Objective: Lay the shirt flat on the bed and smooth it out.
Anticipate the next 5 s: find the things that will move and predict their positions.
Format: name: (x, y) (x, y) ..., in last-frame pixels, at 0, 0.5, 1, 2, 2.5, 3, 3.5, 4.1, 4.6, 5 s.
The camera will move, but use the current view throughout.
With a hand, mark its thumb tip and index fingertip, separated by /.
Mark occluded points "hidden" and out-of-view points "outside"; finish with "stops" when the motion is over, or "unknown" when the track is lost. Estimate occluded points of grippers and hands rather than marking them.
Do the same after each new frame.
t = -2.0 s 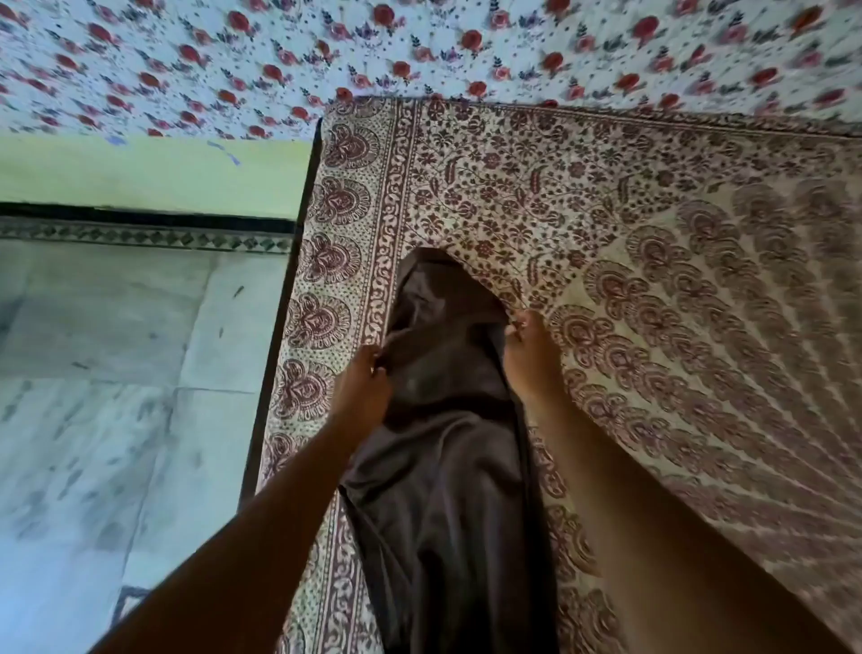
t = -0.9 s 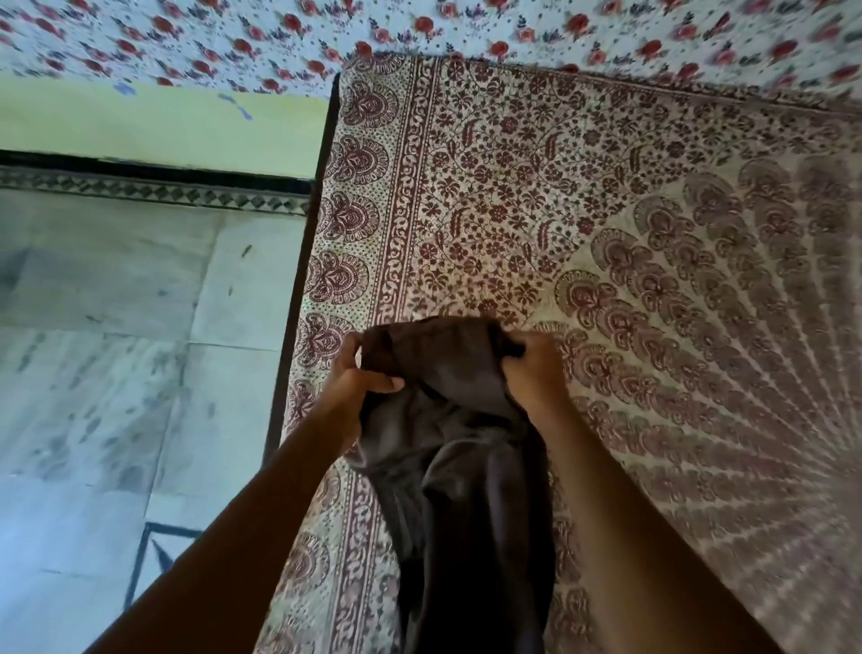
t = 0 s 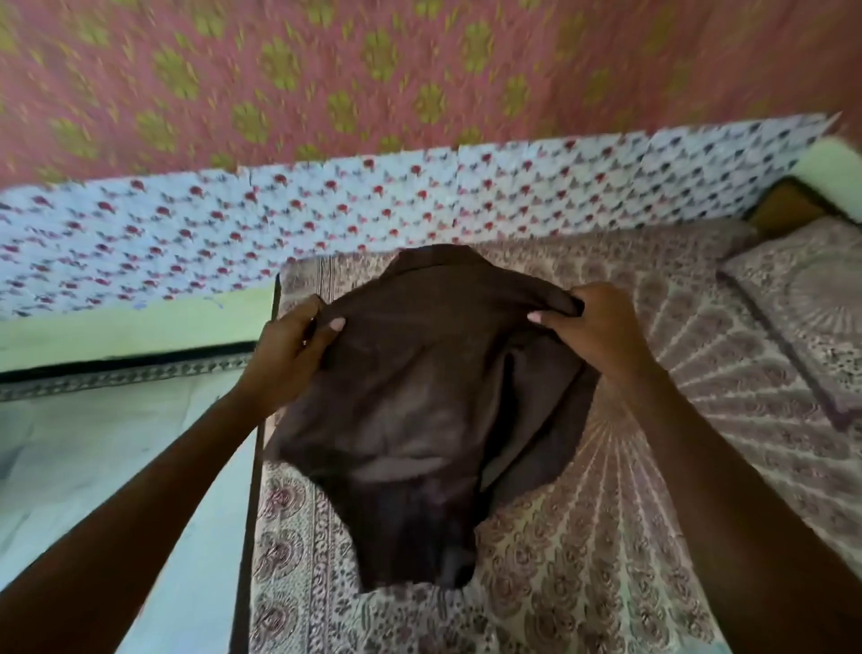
dark brown long-sleeved shirt: (431, 398) (566, 399) (652, 429) (636, 457) (576, 425) (542, 407) (533, 409) (533, 409) (541, 410) (547, 410)
left hand: (342, 321)/(321, 337) (449, 328)/(421, 346) (465, 273)/(458, 244) (546, 329)/(536, 338) (487, 333)/(479, 336) (501, 336)/(491, 329) (552, 415)/(532, 396) (570, 493)/(534, 467) (519, 497)/(505, 506) (518, 516)/(506, 523)
right hand: (529, 316)/(577, 330) (758, 305)/(829, 311) outside (843, 336)/(845, 316) (665, 307)/(656, 305) (584, 314)/(581, 299) (591, 399)/(603, 379) (654, 465)/(663, 446) (683, 481)/(686, 489) (688, 490)/(702, 491)

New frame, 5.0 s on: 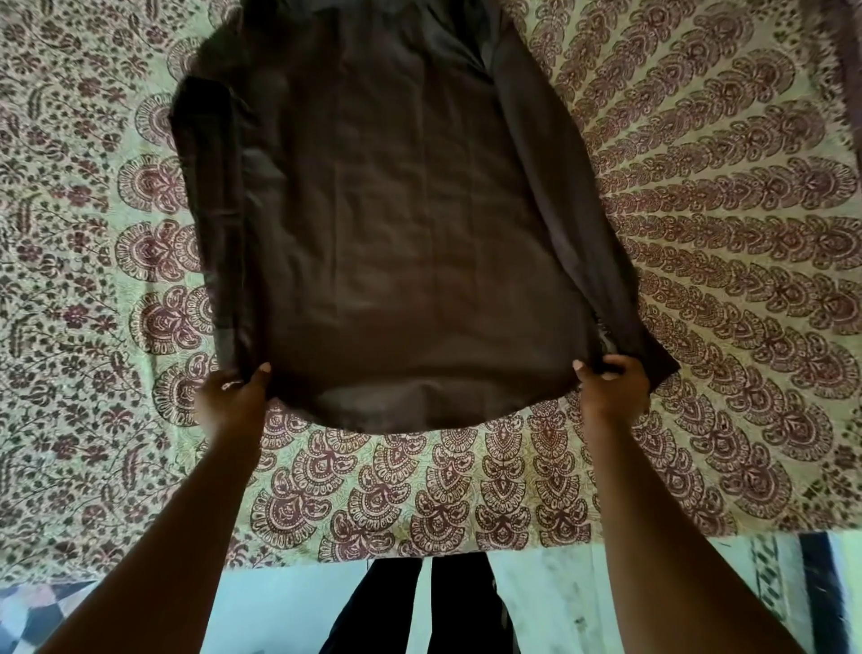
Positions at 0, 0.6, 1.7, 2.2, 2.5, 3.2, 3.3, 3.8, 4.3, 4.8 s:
left hand: (272, 367)/(258, 375) (356, 386)/(334, 374) (361, 428)/(366, 439) (327, 396)/(292, 364) (290, 365)/(274, 366) (314, 303)/(312, 298) (282, 330)/(277, 319) (355, 414)/(340, 338) (424, 399)/(385, 299) (475, 399)/(468, 293)
right hand: (573, 358)/(597, 361) (470, 397)/(485, 402) (490, 412)/(493, 429) (452, 402)/(471, 362) (427, 383)/(448, 359) (388, 400)/(394, 388) (380, 432)/(388, 415) (394, 424)/(396, 379) (464, 374)/(469, 328) (509, 359)/(513, 323)

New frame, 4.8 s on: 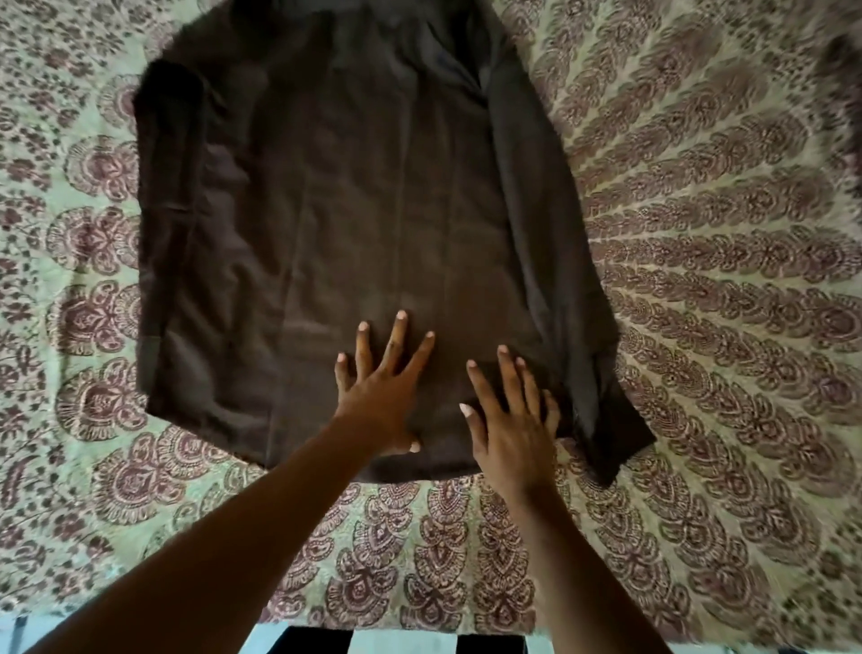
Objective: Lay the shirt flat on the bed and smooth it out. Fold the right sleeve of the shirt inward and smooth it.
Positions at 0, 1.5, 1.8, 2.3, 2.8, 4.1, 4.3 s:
dark brown long-sleeved shirt: (364, 236) (431, 203) (393, 208) (405, 204) (467, 168) (394, 182) (394, 182)
left hand: (423, 447)/(429, 327) (538, 404)/(530, 301) (536, 403)/(529, 302) (546, 389)/(533, 297) (615, 215)/(599, 175) (660, 123)/(655, 79) (684, 134)/(657, 77)
right hand: (467, 406)/(477, 367) (699, 369)/(679, 371) (595, 384)/(628, 368) (733, 320)/(737, 325) (824, 175)/(834, 181) (676, 118)/(679, 92) (721, 136)/(736, 99)

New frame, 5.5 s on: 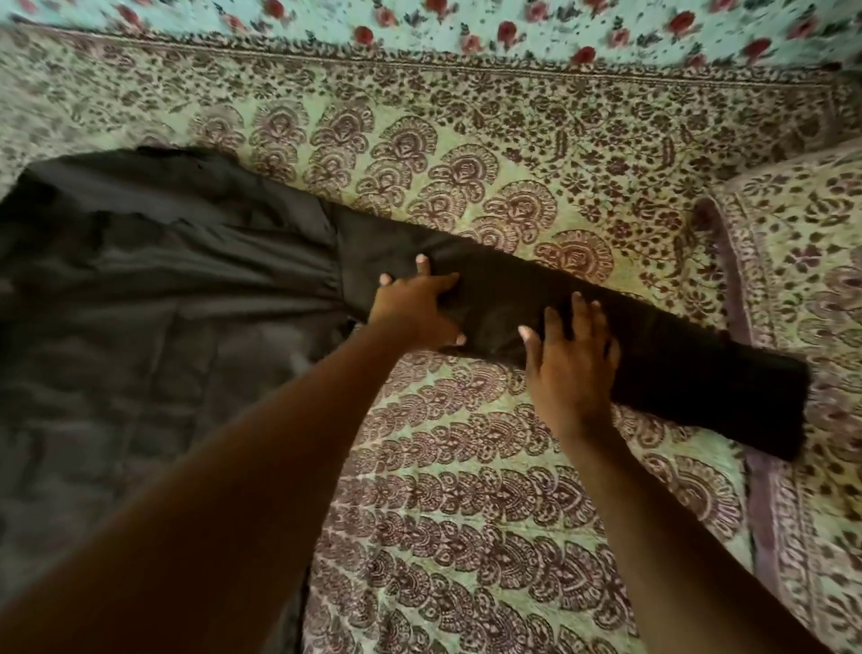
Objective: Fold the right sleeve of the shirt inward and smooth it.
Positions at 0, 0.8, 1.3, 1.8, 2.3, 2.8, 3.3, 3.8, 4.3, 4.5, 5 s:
left hand: (462, 341)/(451, 275) (312, 316)/(298, 268) (313, 315)/(293, 263) (311, 314)/(298, 265) (457, 329)/(461, 282) (534, 350)/(544, 298) (551, 361)/(544, 299) (437, 312)/(448, 284) (319, 439)/(306, 385) (287, 466)/(300, 428) outside/(261, 560)
right hand: (528, 332)/(548, 313) (331, 279)/(346, 244) (334, 246)/(364, 203) (417, 269)/(457, 232) (497, 319)/(510, 280) (574, 363)/(588, 319) (633, 383)/(661, 341) (501, 340)/(507, 303) (310, 313)/(311, 273) (299, 339)/(308, 286) (270, 404)/(272, 345)

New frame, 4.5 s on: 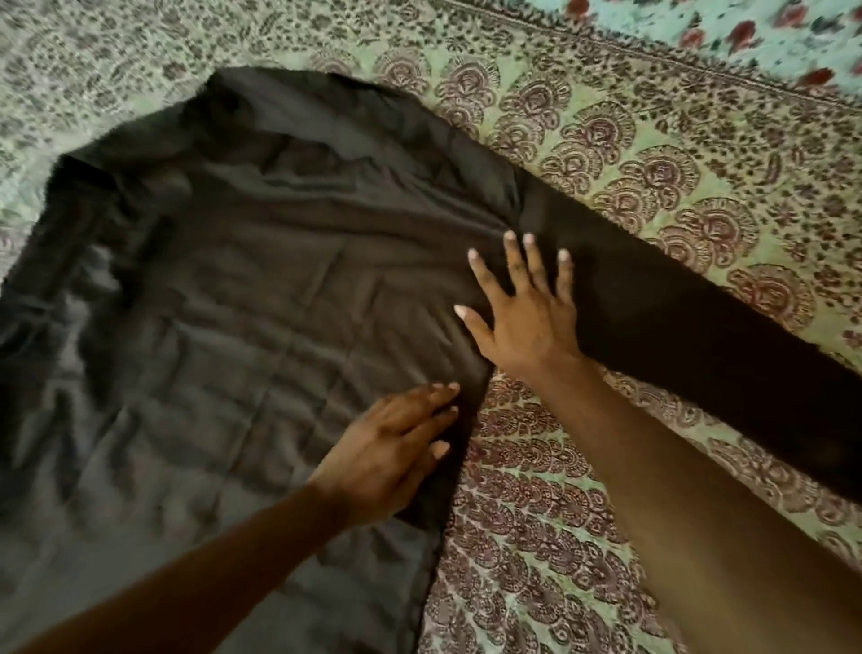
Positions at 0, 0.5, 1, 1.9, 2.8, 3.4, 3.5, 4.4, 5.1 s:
left hand: (444, 438)/(455, 401) (376, 626)/(391, 526) (350, 578)/(352, 482) outside outside outside/(80, 646) outside/(64, 626) outside/(6, 465) outside/(19, 394)
right hand: (464, 308)/(480, 256) (435, 369)/(448, 308) (423, 545)/(429, 472) (347, 605)/(384, 531) (263, 600)/(308, 534) (195, 560)/(260, 499) (166, 544)/(230, 486) outside outside

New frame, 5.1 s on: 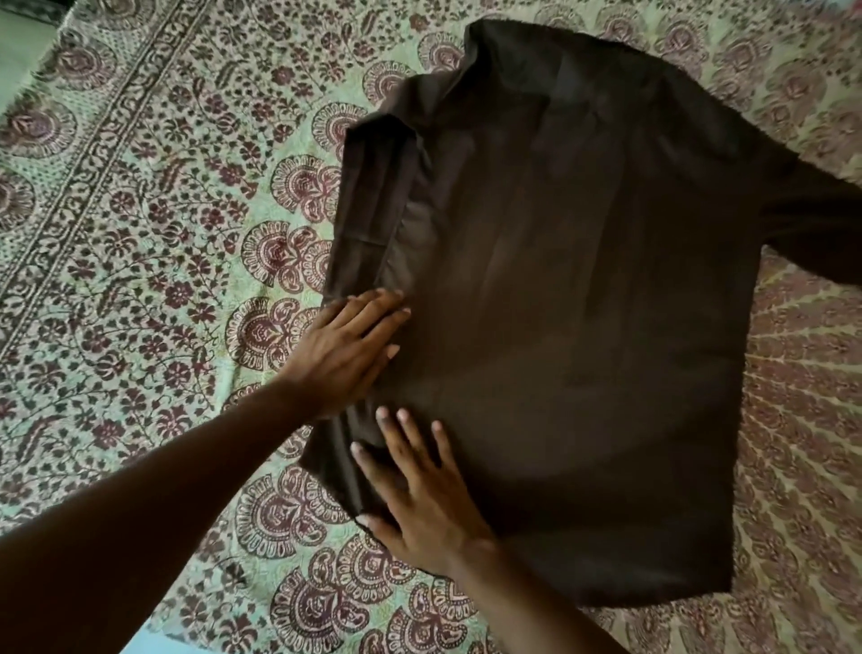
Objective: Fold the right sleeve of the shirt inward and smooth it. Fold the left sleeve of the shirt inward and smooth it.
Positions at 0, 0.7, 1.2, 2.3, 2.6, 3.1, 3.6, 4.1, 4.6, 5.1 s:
dark brown long-sleeved shirt: (559, 310) (559, 310) (559, 310) (552, 295) (546, 312) (543, 332) (535, 321) (522, 290) (487, 184) (457, 156)
left hand: (391, 347)/(400, 311) (442, 259)/(445, 224) (434, 211)/(433, 180) (332, 366)/(311, 320) (211, 281)/(216, 272) (256, 402)/(279, 388) (229, 351)/(245, 350) (250, 256)/(241, 264) (71, 22)/(79, 24) outside
right hand: (366, 510)/(366, 437) (460, 365)/(445, 318) (450, 306)/(441, 252) (337, 470)/(386, 421) (344, 488)/(375, 450) (312, 305)/(339, 324) (312, 227)/(328, 236) (359, 118)/(344, 98) (291, 57)/(274, 44) (252, 93)/(261, 104)

